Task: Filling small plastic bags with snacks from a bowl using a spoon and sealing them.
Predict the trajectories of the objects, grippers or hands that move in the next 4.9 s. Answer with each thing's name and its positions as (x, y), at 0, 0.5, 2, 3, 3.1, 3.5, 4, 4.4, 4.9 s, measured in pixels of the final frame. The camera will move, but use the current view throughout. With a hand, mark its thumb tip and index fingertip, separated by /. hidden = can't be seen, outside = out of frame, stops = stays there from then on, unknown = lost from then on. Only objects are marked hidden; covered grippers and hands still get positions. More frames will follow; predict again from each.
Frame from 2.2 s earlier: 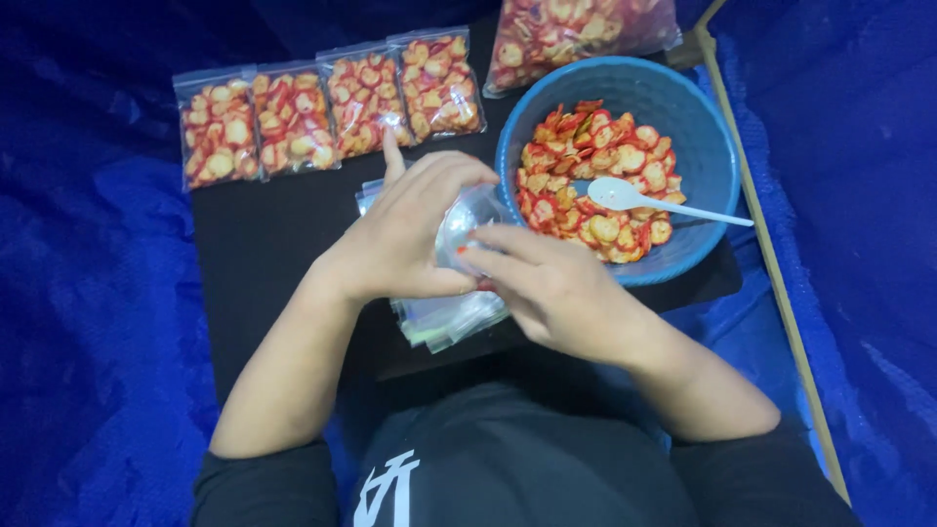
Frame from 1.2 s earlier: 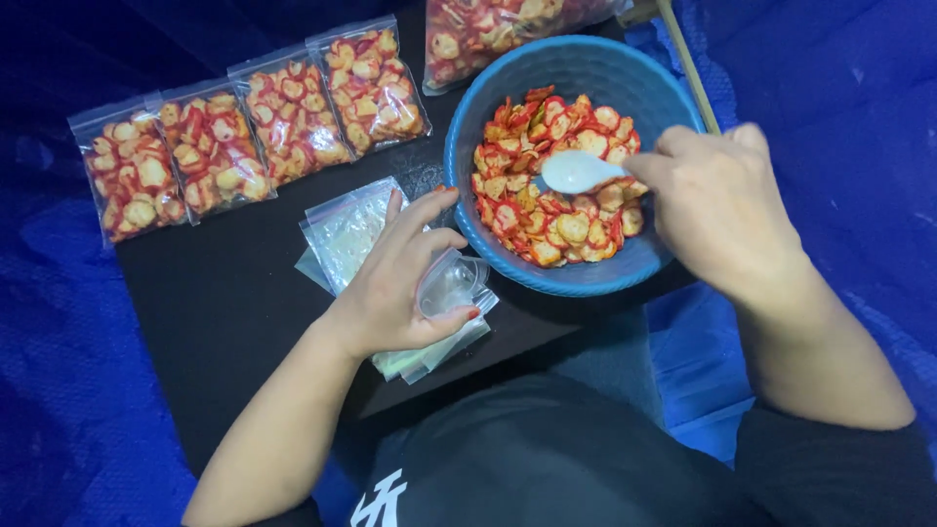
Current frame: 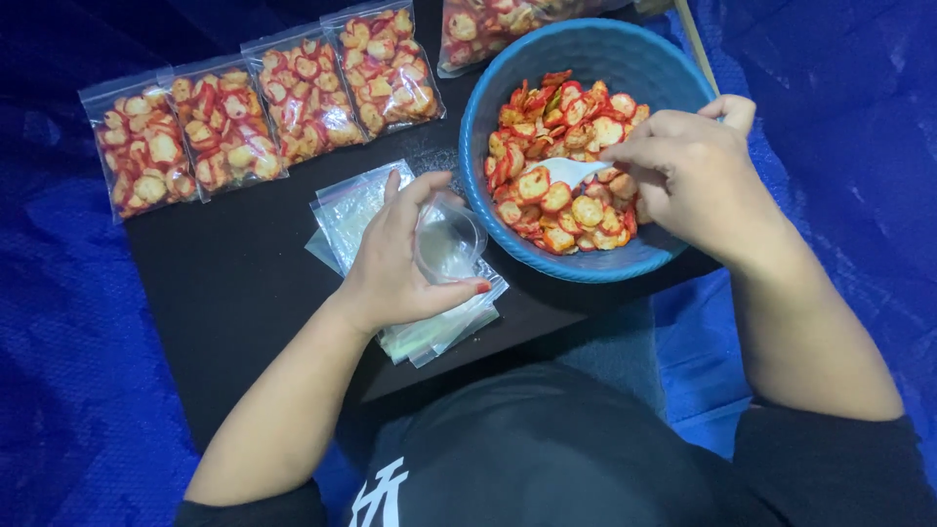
white plastic spoon: (577, 171) (591, 153) (586, 162) (559, 194) (561, 198) (564, 202) (574, 185) (536, 168) (579, 170)
left hand: (485, 285)/(450, 177) (487, 280)/(460, 197) stops
right hand: (644, 163)/(606, 164) (663, 148)/(628, 150) (657, 185)/(624, 160) (631, 196)/(594, 188) (626, 191)/(595, 186) (628, 188)/(589, 194) (647, 182)/(608, 178) (646, 189)/(587, 176) (644, 201)/(643, 195)

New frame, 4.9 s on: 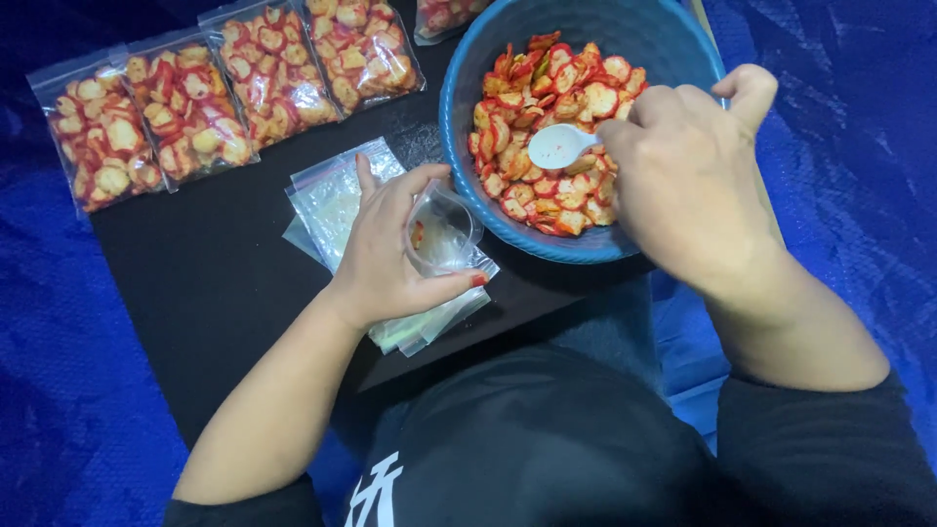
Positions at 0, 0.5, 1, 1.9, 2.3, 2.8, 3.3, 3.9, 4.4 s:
white plastic spoon: (571, 143) (549, 161) (552, 176) (578, 149) (663, 192) (578, 128) (599, 164) (562, 162) (580, 159)
small clear zip bag: (441, 231) (442, 231) (443, 231) (446, 236) (455, 244) stops
left hand: (480, 275)/(443, 171) (481, 275)/(444, 171) (481, 275)/(444, 171) (487, 279)/(450, 175) (488, 288)/(464, 183) stops
right hand: (641, 175)/(640, 167) (605, 157)/(602, 171) (609, 164)/(582, 166) (677, 169)/(628, 145) (750, 175)/(706, 153) (638, 130)/(627, 122) (675, 177)/(648, 167) (629, 169)/(604, 162) (651, 156)/(633, 141)

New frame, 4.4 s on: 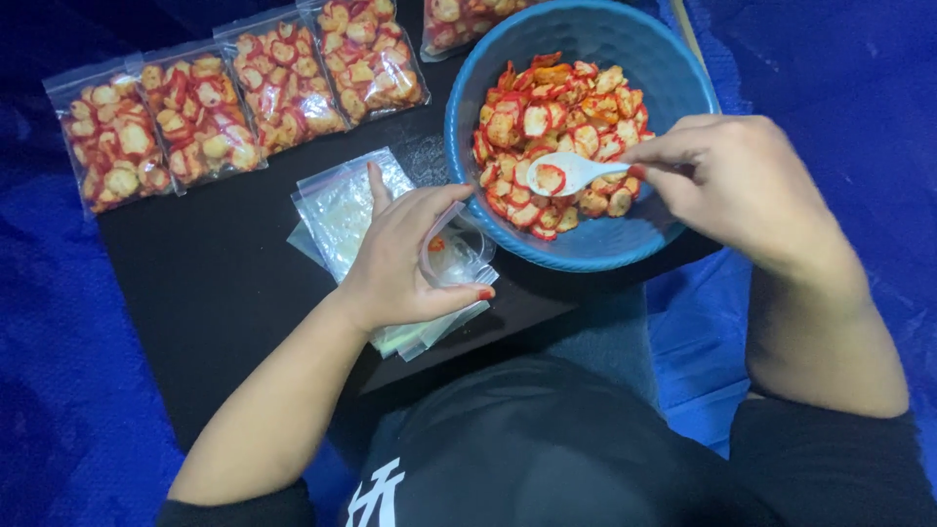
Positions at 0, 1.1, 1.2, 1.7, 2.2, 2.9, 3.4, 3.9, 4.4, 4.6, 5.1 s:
white plastic spoon: (577, 171) (564, 166) (560, 167) (567, 160) (532, 160) (598, 161) (584, 160) (572, 174) (501, 167) (558, 135) (536, 178)
small clear zip bag: (457, 249) (433, 233) (438, 238) (444, 238) (394, 230) (417, 218) (454, 231) (436, 220) (440, 204) (424, 213) (438, 230)
left hand: (490, 293)/(468, 191) (470, 277)/(436, 176) (477, 286)/(441, 179) (483, 286)/(447, 178) (425, 286)/(405, 162) (465, 261)/(437, 156) (501, 298)/(442, 144) (492, 283)/(438, 159) (502, 257)/(431, 130) (484, 273)/(419, 150) (488, 282)/(444, 174)
right hand: (644, 170)/(627, 156) (628, 188)/(617, 183) (618, 179)/(600, 163) (626, 168)/(615, 157) (630, 160)/(608, 161) (669, 174)/(649, 160) (615, 183)/(634, 165) (631, 165)/(613, 161) (615, 161)/(578, 162) (652, 142)/(632, 130) (585, 185)/(562, 175)

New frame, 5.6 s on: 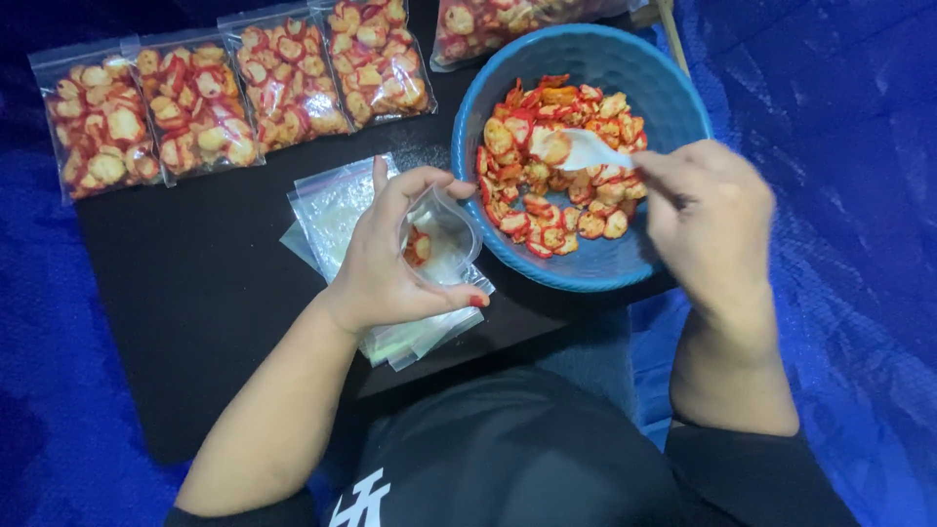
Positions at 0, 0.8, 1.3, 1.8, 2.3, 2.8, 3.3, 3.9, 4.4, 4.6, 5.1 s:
white plastic spoon: (593, 152) (589, 170) (541, 191) (549, 185) (511, 200) (537, 179) (537, 190) (504, 222) (606, 208) (633, 212) (571, 215)
small clear zip bag: (438, 239) (435, 237) (435, 238) (436, 238) (436, 245) (435, 239) (435, 238) (437, 252) (376, 265) (372, 248) (413, 255)
left hand: (484, 298)/(449, 184) (482, 298)/(447, 184) (481, 297)/(446, 185) (483, 298)/(447, 181) (482, 300)/(443, 182) (483, 299)/(445, 182) (482, 299)/(446, 180) (483, 306)/(445, 183) (377, 316)/(404, 189) (362, 302)/(399, 181) (425, 296)/(441, 198)
right hand: (654, 176)/(634, 161) (653, 199)/(628, 174) (603, 201)/(580, 187) (606, 190)/(587, 178) (606, 201)/(574, 200) (597, 208)/(573, 180) (607, 194)/(581, 181) (610, 219)/(573, 215) (673, 206)/(658, 192) (705, 228)/(686, 218) (592, 210)/(585, 211)

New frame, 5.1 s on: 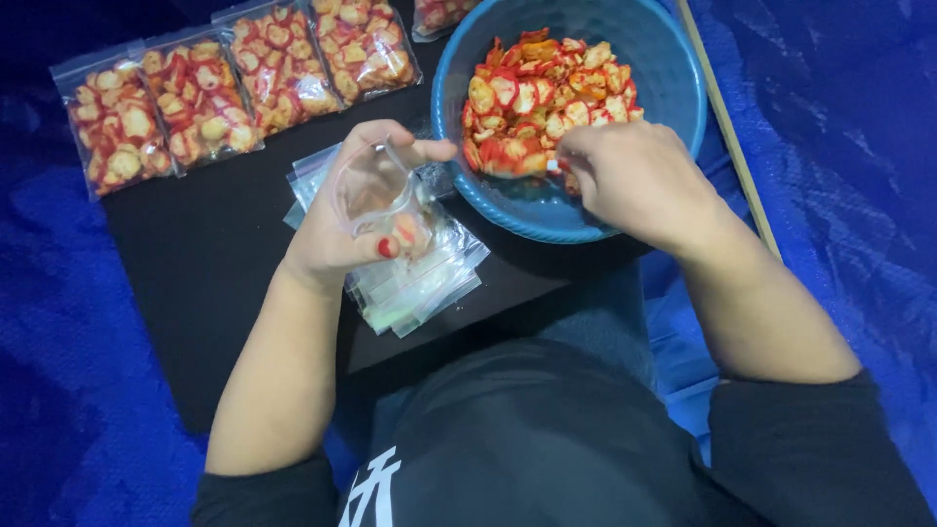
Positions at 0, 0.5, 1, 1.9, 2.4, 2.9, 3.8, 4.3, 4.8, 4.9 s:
white plastic spoon: (555, 165) (579, 47) (576, 92) (546, 74) (559, 107) (445, 98) (597, 154) stops
small clear zip bag: (384, 202) (385, 194) (381, 185) (378, 186) (379, 187) (381, 206) (370, 265) (387, 257) (395, 269) (405, 272)
left hand: (399, 241)/(407, 145) (399, 238)/(407, 139) (395, 236)/(406, 135) (391, 234)/(406, 135) (392, 238)/(405, 134) (402, 250)/(412, 130) (467, 324)/(329, 169) (434, 360)/(359, 252) (437, 332)/(417, 288) (424, 327)/(409, 287)
right hand: (579, 161)/(574, 164) (633, 68)/(617, 48) (649, 113)/(620, 79) (610, 93)/(580, 58) (625, 98)/(602, 85) (567, 82)/(513, 74) (434, 384)/(432, 226) (433, 302)/(410, 257) (436, 302)/(418, 255) (431, 305)/(414, 269)

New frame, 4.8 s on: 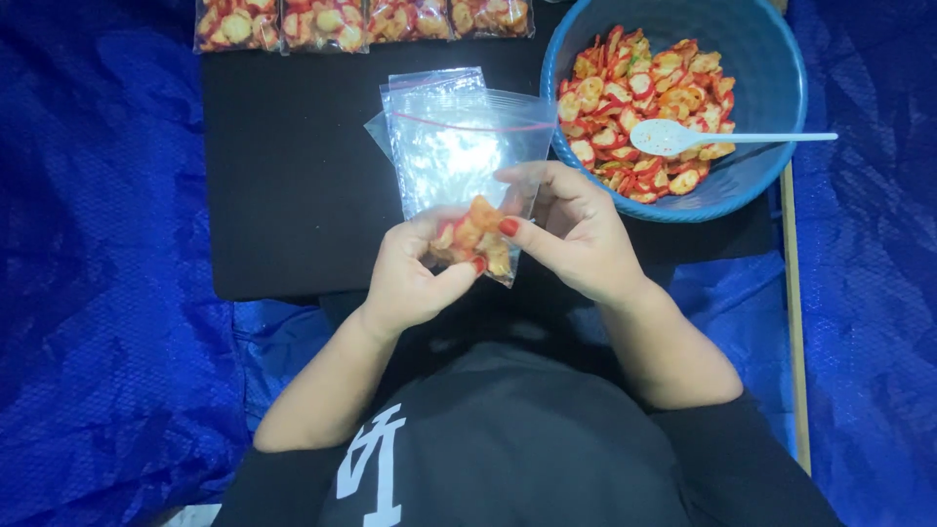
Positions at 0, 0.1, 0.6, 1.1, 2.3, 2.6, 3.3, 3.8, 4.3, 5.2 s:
small clear zip bag: (471, 187) (481, 191) (530, 166) (528, 170) (523, 162) (508, 187) (522, 176) (515, 179) (513, 184) (503, 198)
left hand: (485, 263)/(482, 215) (476, 254)/(477, 210) (450, 214)/(447, 190) (438, 204)/(448, 211) (493, 253)/(486, 189) (492, 252)/(480, 211) (456, 219)/(460, 205) (390, 223)/(458, 189) (442, 216)/(456, 207) (491, 218)/(489, 207)
right hand: (503, 226)/(500, 178) (499, 226)/(494, 188) (504, 212)/(498, 175) (492, 203)/(512, 206) (524, 188)/(519, 170) (516, 188)/(515, 186) (534, 177)/(533, 176) (525, 177)/(524, 172) (526, 182)/(522, 180) (516, 197)/(507, 194)

